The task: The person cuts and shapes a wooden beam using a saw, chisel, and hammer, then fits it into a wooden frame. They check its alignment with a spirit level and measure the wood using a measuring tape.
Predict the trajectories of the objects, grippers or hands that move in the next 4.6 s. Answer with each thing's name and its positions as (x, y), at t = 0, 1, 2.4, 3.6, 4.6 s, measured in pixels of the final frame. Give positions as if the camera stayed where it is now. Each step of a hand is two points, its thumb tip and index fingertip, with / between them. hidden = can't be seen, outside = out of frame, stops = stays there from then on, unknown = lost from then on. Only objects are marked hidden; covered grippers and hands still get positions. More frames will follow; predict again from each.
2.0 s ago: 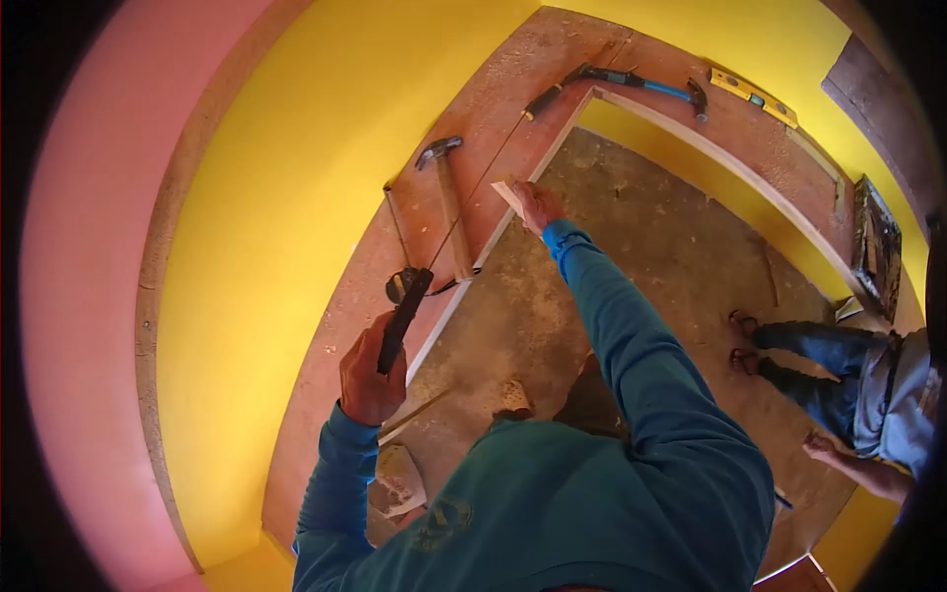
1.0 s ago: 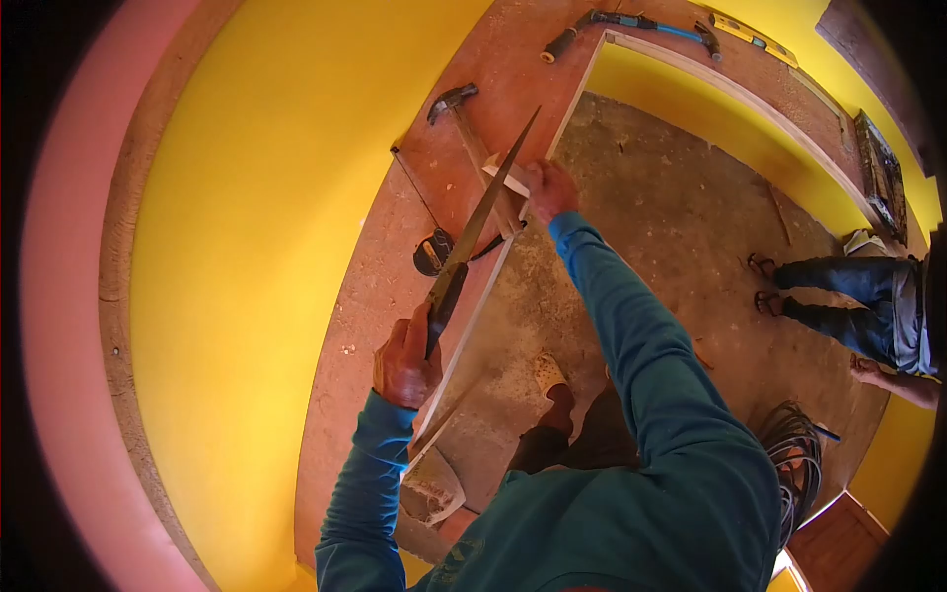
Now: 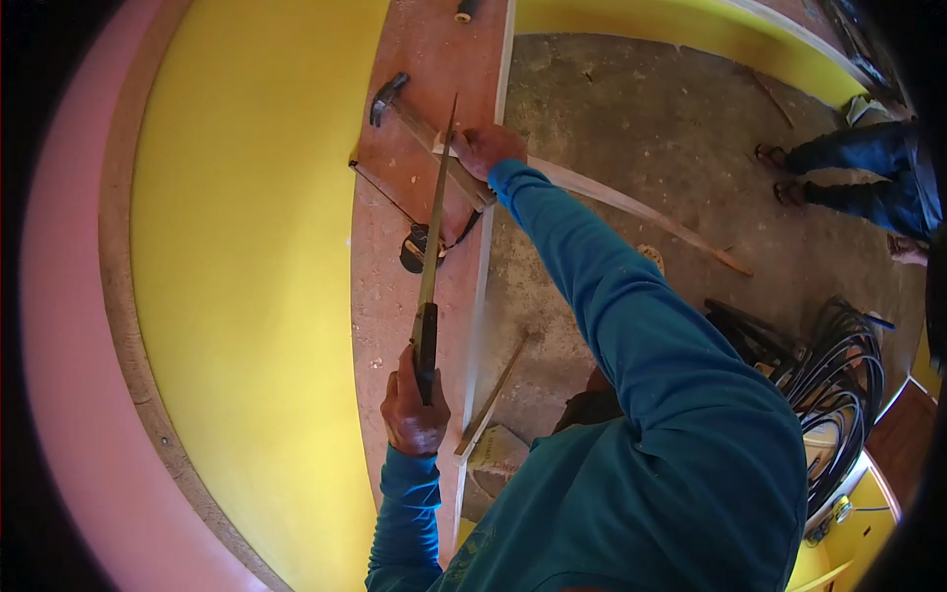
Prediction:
hand saw: (434, 244) (436, 224) (437, 189) (434, 240) (428, 186)
long wooden beam: (599, 192) (592, 187) (562, 176) (475, 140) (449, 133)
left hand: (431, 375)/(410, 345) (432, 340)/(414, 304) (430, 284)/(416, 246) (422, 332)/(410, 290) (433, 247)/(421, 205)
right hand: (454, 135)/(464, 146) (458, 159)/(467, 139) stops

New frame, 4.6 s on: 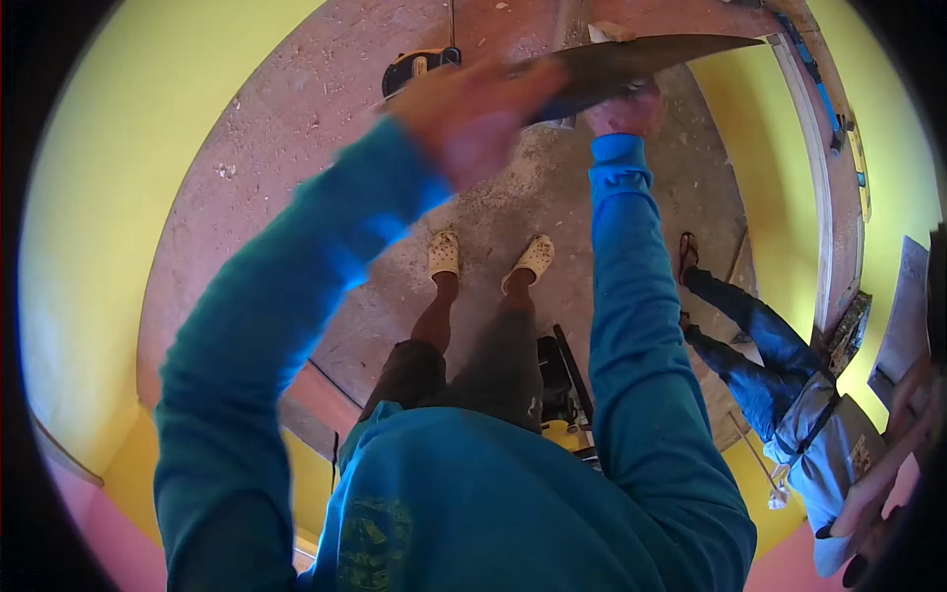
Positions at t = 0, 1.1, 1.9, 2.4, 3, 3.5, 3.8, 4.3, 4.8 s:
hand saw: (592, 71) (403, 193) (451, 118) (457, 118) (282, 227) (400, 176) (419, 170) (220, 251) (272, 178)
long wooden beam: (610, 34) (590, 86) (580, 247) (583, 234) (614, 60) (599, 55) (580, 275) (625, 194) (643, 174)
left hand: (485, 127)/(550, 73) (302, 287)/(323, 237) (429, 180)/(478, 108) (477, 167)/(491, 122) (383, 259)/(379, 206) (372, 239)/(401, 179) (390, 231)/(417, 165) (244, 411)/(211, 385) (288, 336)/(256, 304)
right hand: (586, 63)/(606, 53) (550, 80)/(570, 74) (573, 79)/(585, 59) (605, 89)/(589, 73) (574, 92)/(578, 76) (594, 82)/(592, 67) (565, 85)/(570, 67) (626, 72)/(669, 65) (638, 87)/(645, 77)

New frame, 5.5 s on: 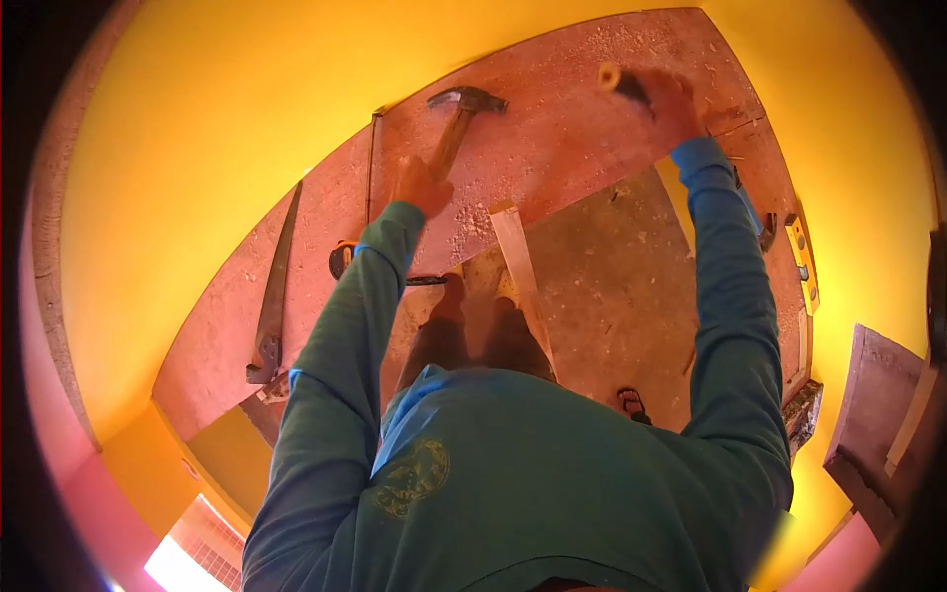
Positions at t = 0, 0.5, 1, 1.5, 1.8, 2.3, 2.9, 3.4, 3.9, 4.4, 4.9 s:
wooden-handled claw hammer: (448, 148) (345, 162) (347, 166) (356, 173) (356, 181) (353, 183) (358, 184) (359, 174) (365, 179) (365, 177) (361, 166)
chisel with black and yellow handle: (636, 89) (500, 93) (482, 99) (504, 95) (492, 100) (469, 110) (472, 112) (479, 111) (482, 111) (485, 116) (485, 108)
left hand: (445, 181)/(424, 167) (352, 203)/(338, 200) (344, 206)/(337, 192) (350, 212)/(341, 199) (351, 218)/(341, 205) (347, 219)/(337, 208) (350, 220)/(338, 212) (350, 212)/(337, 196) (353, 215)/(342, 205) (353, 211)/(343, 201) (348, 202)/(338, 194)
right hand: (642, 97)/(631, 76) (489, 61)/(485, 64) (458, 75)/(476, 73) (494, 51)/(498, 58) (492, 40)/(470, 71) (473, 49)/(456, 91) (474, 54)/(458, 93) (485, 49)/(467, 88) (487, 51)/(473, 85) (498, 56)/(475, 99) (486, 49)/(475, 76)

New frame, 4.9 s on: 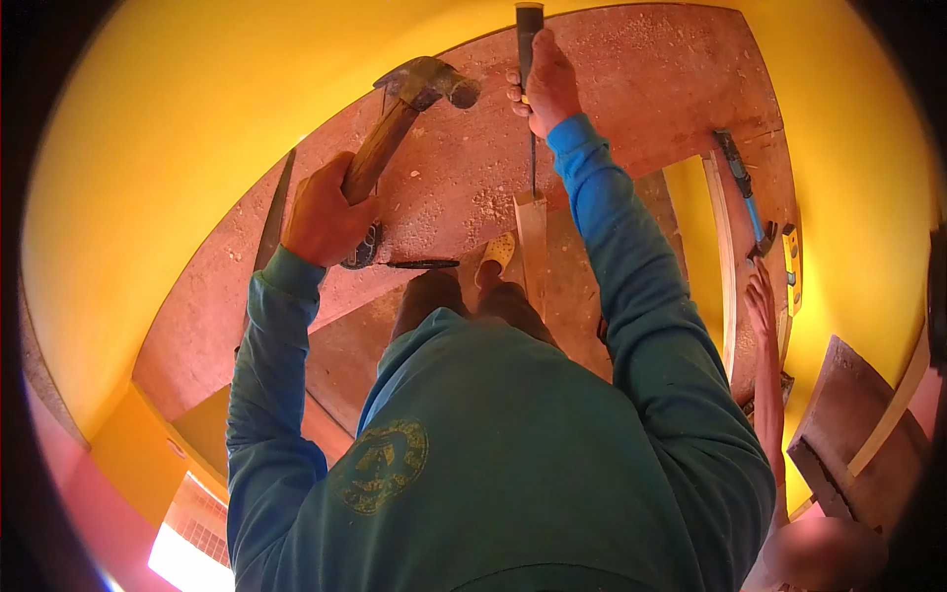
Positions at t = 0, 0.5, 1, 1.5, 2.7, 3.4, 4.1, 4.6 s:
wooden-handled claw hammer: (380, 145) (378, 37) (441, 52) (410, 41) (420, 133) (393, 285) (383, 363) (382, 386)
chisel with black and yellow handle: (530, 92) (530, 102) (531, 118) (536, 126) (574, 122) (656, 229) (627, 288) (615, 291)
left hand: (372, 195)/(357, 181) (376, 79)/(358, 43) (381, 84)/(393, 59) (378, 92)/(379, 61) (390, 178)/(388, 147) (413, 320)/(396, 315) (390, 394)/(372, 382) (389, 417)/(373, 408)
right hand: (546, 29)/(522, 54) (557, 45)/(522, 70) (550, 56)/(522, 76) (555, 67)/(529, 87) (610, 72)/(576, 94) (631, 220)/(637, 213) (605, 270)/(617, 274) (596, 272)/(604, 277)

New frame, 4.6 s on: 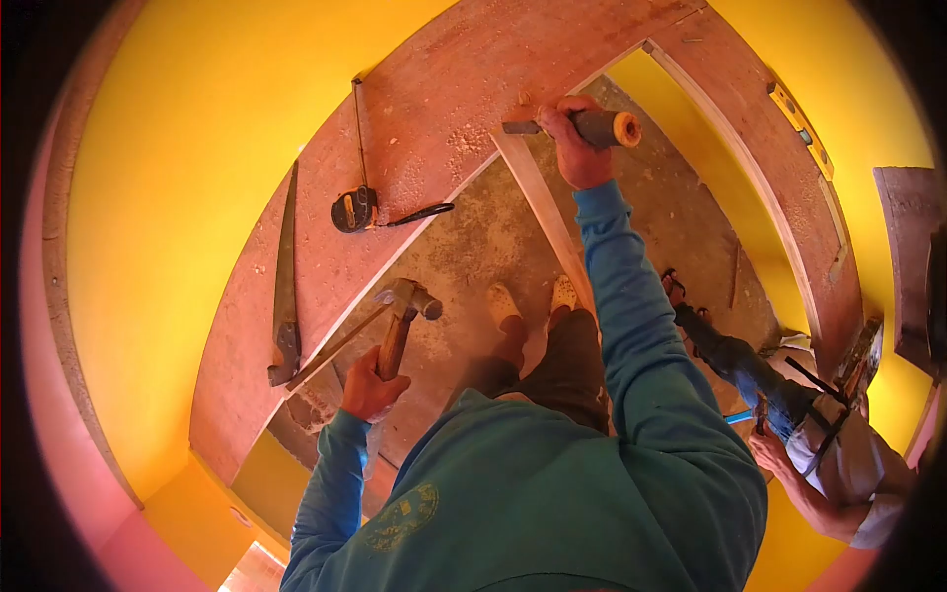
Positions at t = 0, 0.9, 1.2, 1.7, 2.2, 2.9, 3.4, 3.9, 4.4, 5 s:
wooden-handled claw hammer: (394, 343) (447, 350) (547, 305) (538, 298) (553, 287) (540, 248) (561, 252) (584, 231) (567, 235) (569, 249)
chisel with black and yellow handle: (577, 127) (573, 144) (566, 160) (558, 170) (565, 158) (556, 150) (577, 135) (574, 145) (567, 149) (562, 152)
left hand: (405, 379)/(388, 374) (446, 392)/(429, 362) (523, 333)/(519, 299) (516, 325)/(513, 296) (523, 311)/(525, 284) (517, 279)/(516, 253) (529, 289)/(529, 260) (539, 266)/(540, 244) (533, 270)/(532, 248) (523, 272)/(524, 253)
right hand: (545, 114)/(557, 117) (536, 135)/(550, 135) (537, 150)/(551, 154) (537, 166)/(552, 173) (547, 160)/(560, 159) (538, 150)/(549, 151) (554, 134)/(570, 136) (547, 141)/(563, 144) (542, 145)/(557, 148) (538, 151)/(554, 151)

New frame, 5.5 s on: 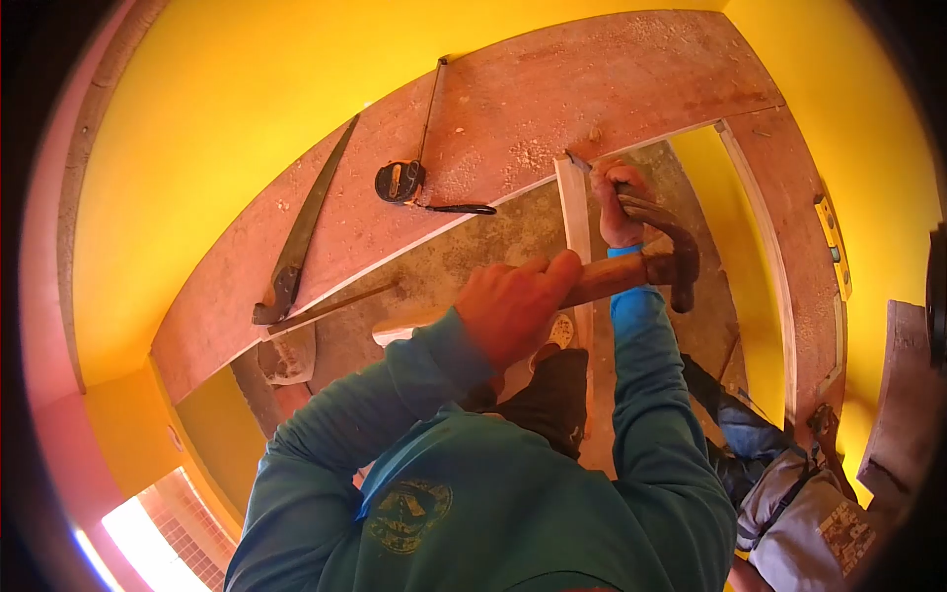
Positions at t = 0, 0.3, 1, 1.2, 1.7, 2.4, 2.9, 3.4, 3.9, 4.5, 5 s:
long wooden beam: (579, 241) (579, 241) (579, 241) (598, 251) (911, 406) (886, 383) (899, 397) (904, 410) hidden (865, 417) (911, 271)
wooden-handled claw hammer: (595, 278) (468, 216) (474, 162) stops
chisel with black and yellow handle: (614, 186) (704, 162) (605, 74) (605, 74) (605, 74) (605, 74) (605, 74) (605, 74) (605, 74) (605, 74) (610, 87)
left hand: (544, 298)/(551, 276) (461, 247)/(456, 224) (570, 215)/(544, 193) (592, 205)/(573, 203) (919, 380)/(922, 347) (901, 396)/(902, 381) (902, 405)/(909, 382) (902, 408)/(912, 384) (904, 400)/(912, 382) (714, 198)/(698, 178) (602, 96)/(597, 75)
right hand: (596, 184)/(605, 184) (687, 137)/(695, 142) (627, 142)/(631, 155) (562, 306)/(595, 270) (824, 330)/(836, 328) (842, 349)/(844, 351) (845, 356)/(849, 354) (850, 368)/(857, 359) (868, 370)/(877, 359) (893, 459)/(899, 439) (924, 266)/(927, 267)

